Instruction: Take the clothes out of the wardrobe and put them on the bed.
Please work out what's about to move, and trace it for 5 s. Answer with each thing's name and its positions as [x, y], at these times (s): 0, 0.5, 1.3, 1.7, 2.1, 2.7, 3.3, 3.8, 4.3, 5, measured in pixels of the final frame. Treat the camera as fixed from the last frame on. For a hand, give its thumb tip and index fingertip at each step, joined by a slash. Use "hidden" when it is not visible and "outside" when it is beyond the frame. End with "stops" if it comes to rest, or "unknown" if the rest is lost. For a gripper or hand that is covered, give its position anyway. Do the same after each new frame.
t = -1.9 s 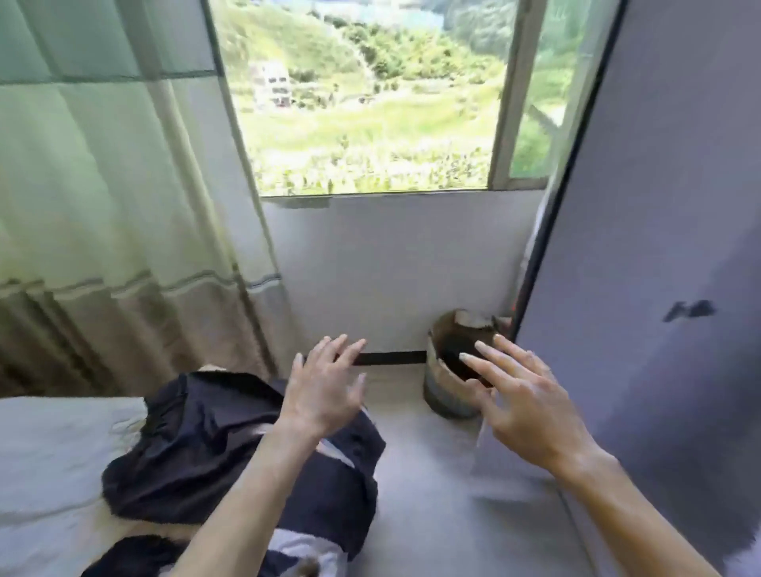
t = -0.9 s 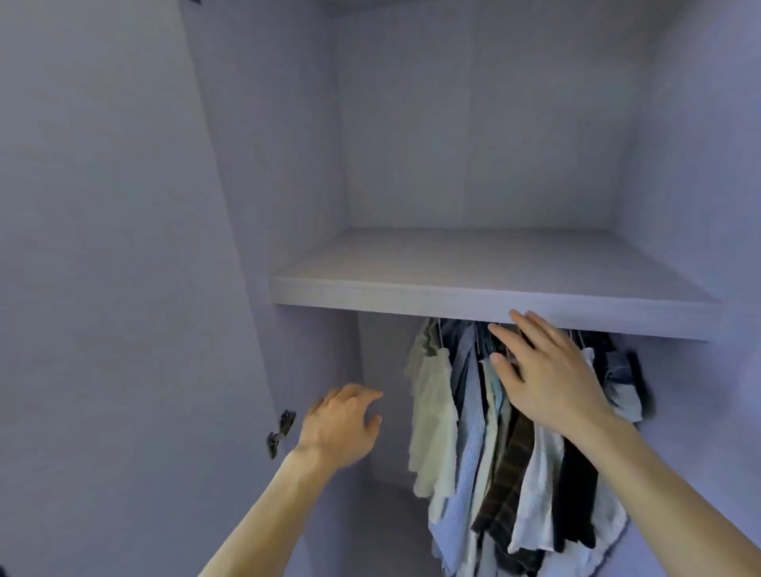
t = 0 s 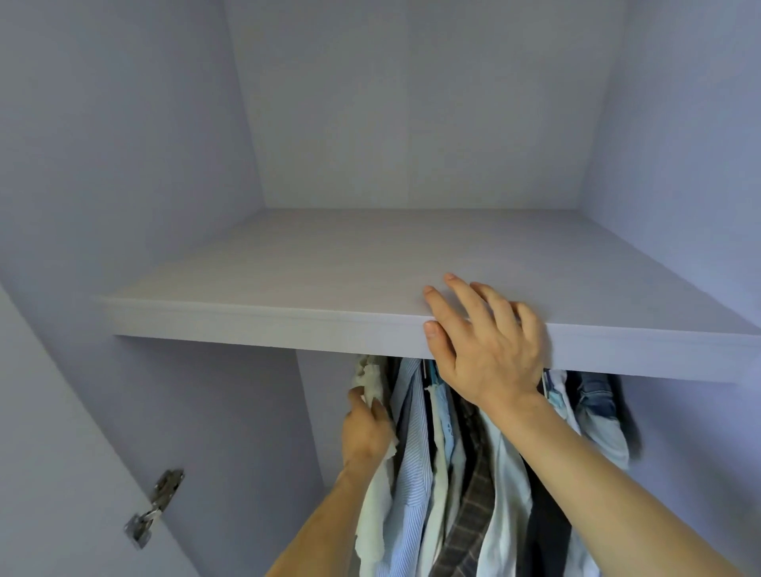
cream ruffled blouse on hanger: [373, 494] [360, 500] outside hidden hidden hidden hidden hidden hidden hidden
left hand: [373, 399]/[364, 390] [338, 385]/[327, 369] outside unknown
right hand: [435, 313]/[437, 281] [436, 317]/[440, 295] outside unknown

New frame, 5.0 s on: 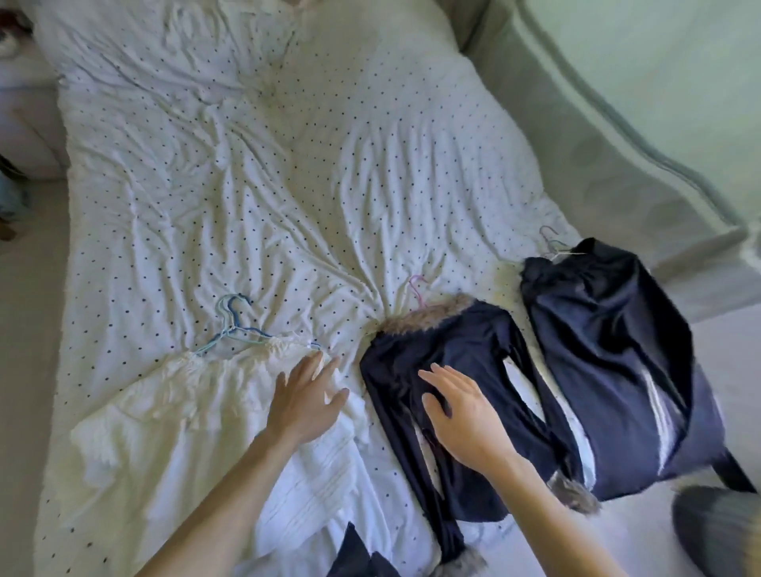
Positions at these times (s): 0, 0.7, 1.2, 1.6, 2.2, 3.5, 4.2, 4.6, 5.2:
left hand: [344, 384]/[335, 354] outside outside unknown
right hand: [426, 393]/[419, 368] outside unknown

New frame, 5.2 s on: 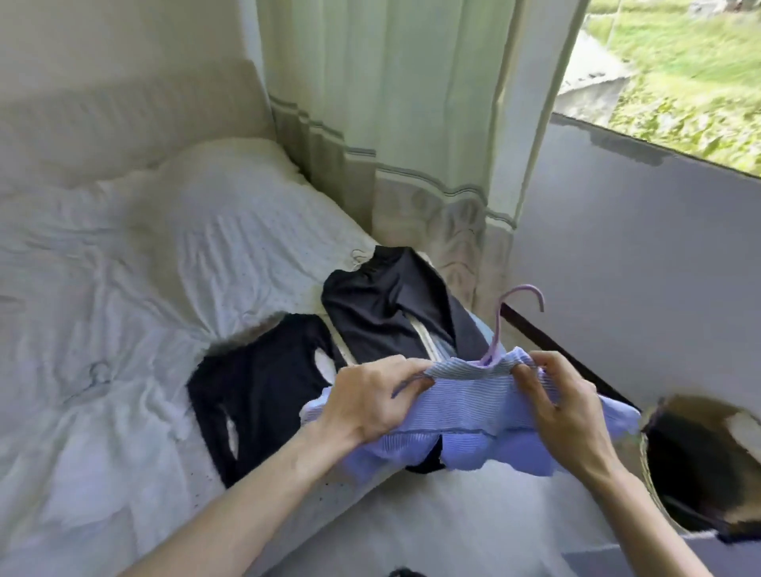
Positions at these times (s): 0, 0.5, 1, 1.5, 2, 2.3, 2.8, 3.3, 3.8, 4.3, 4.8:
blue striped shirt on hanger: [464, 422] [345, 502] [274, 484] [243, 376] [251, 382] [250, 388] [241, 385] [250, 402] [249, 420] [225, 424] [225, 424]
left hand: [429, 375]/[437, 362] [266, 448]/[274, 435] [183, 391]/[188, 387] [174, 322]/[175, 325] [206, 348]/[206, 351] [219, 362]/[211, 365] [182, 422]/[162, 424] [203, 493]/[177, 497] [230, 523]/[198, 517] [309, 365]/[307, 343] [618, 351]/[653, 318]
right hand: [516, 370]/[516, 368] [403, 392]/[393, 385] [352, 356]/[357, 351] [294, 298]/[296, 303] [296, 320]/[301, 320] [299, 332]/[304, 329] [298, 354]/[322, 347] [329, 397]/[364, 397] [333, 453]/[353, 423] [394, 378]/[402, 356] outside

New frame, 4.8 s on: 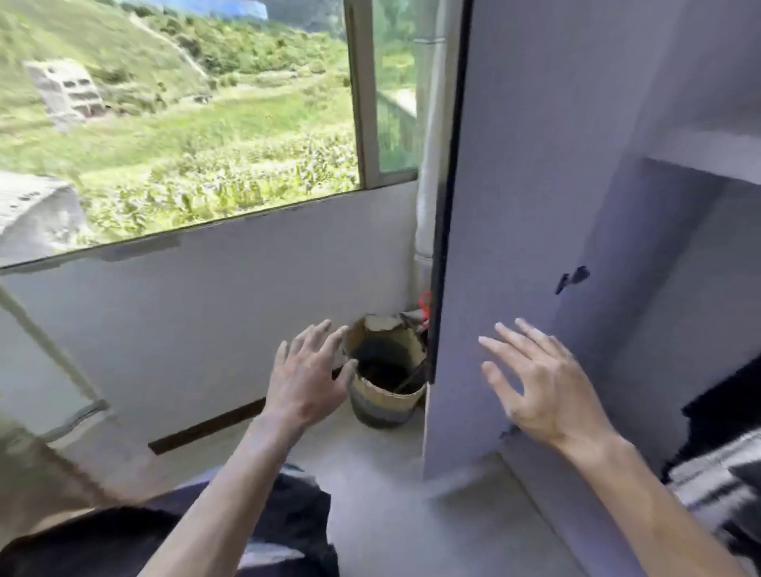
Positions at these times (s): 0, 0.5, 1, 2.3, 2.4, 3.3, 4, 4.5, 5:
black long-sleeved top on hanger: [725, 404] [725, 404] [725, 404] outside outside [546, 429] outside outside outside
left hand: [355, 361]/[345, 323] [653, 303]/[657, 273] outside outside outside [500, 416]/[493, 416] outside unknown
right hand: [491, 366]/[483, 341] outside outside outside outside [536, 371]/[535, 386] outside outside outside

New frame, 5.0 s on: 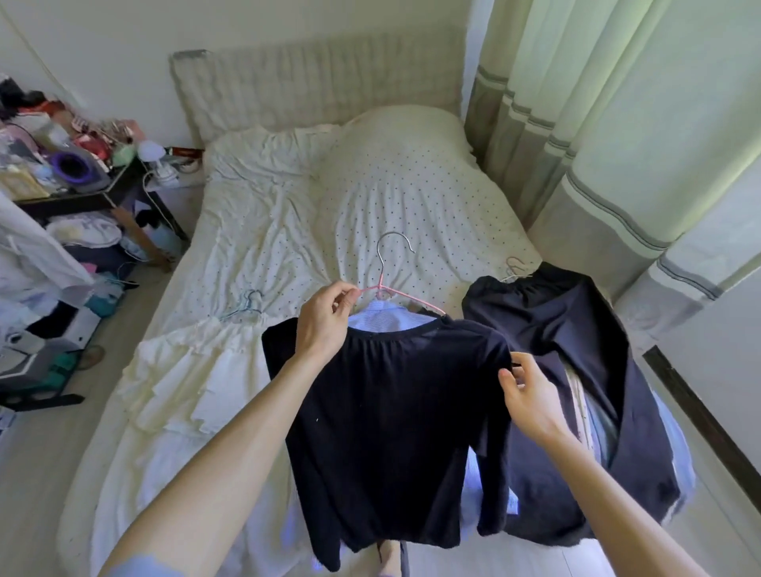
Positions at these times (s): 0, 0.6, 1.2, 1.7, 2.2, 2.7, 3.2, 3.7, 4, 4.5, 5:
black long-sleeved top on hanger: [392, 428] [379, 334] [381, 344] [400, 353] stops
left hand: [356, 289]/[359, 298] [363, 282]/[363, 287] [369, 307]/[368, 311] [346, 400]/[336, 382] [395, 379]/[397, 374] outside unknown
right hand: [502, 372]/[501, 359] [453, 324]/[456, 319] [432, 358]/[448, 345] [438, 415]/[453, 392] [504, 409]/[503, 399] outside unknown

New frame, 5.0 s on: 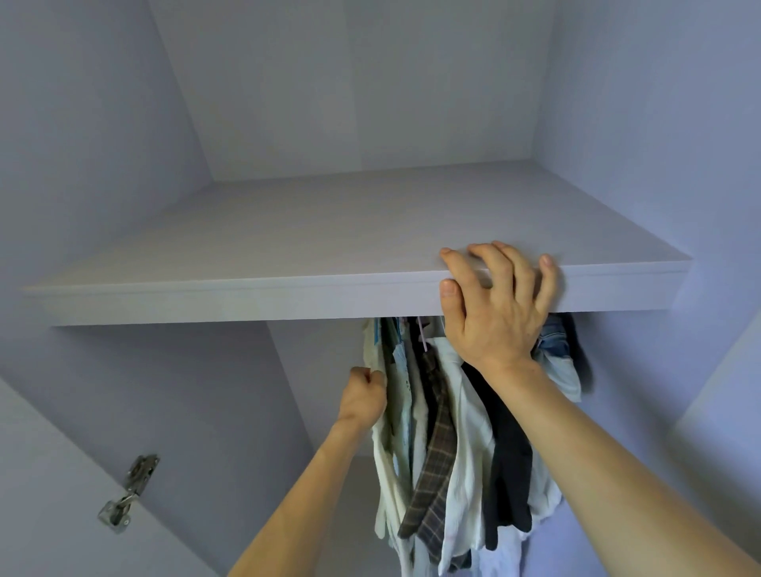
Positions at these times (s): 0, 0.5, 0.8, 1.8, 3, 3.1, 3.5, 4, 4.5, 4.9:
white long-sleeved top on hanger: [383, 452] [363, 463] [358, 469] outside hidden hidden hidden hidden hidden hidden
left hand: [373, 373]/[375, 381] [343, 353]/[338, 332] [332, 354]/[328, 328] unknown
right hand: [456, 270]/[455, 244] [454, 277]/[453, 251] [461, 269]/[460, 246] outside unknown

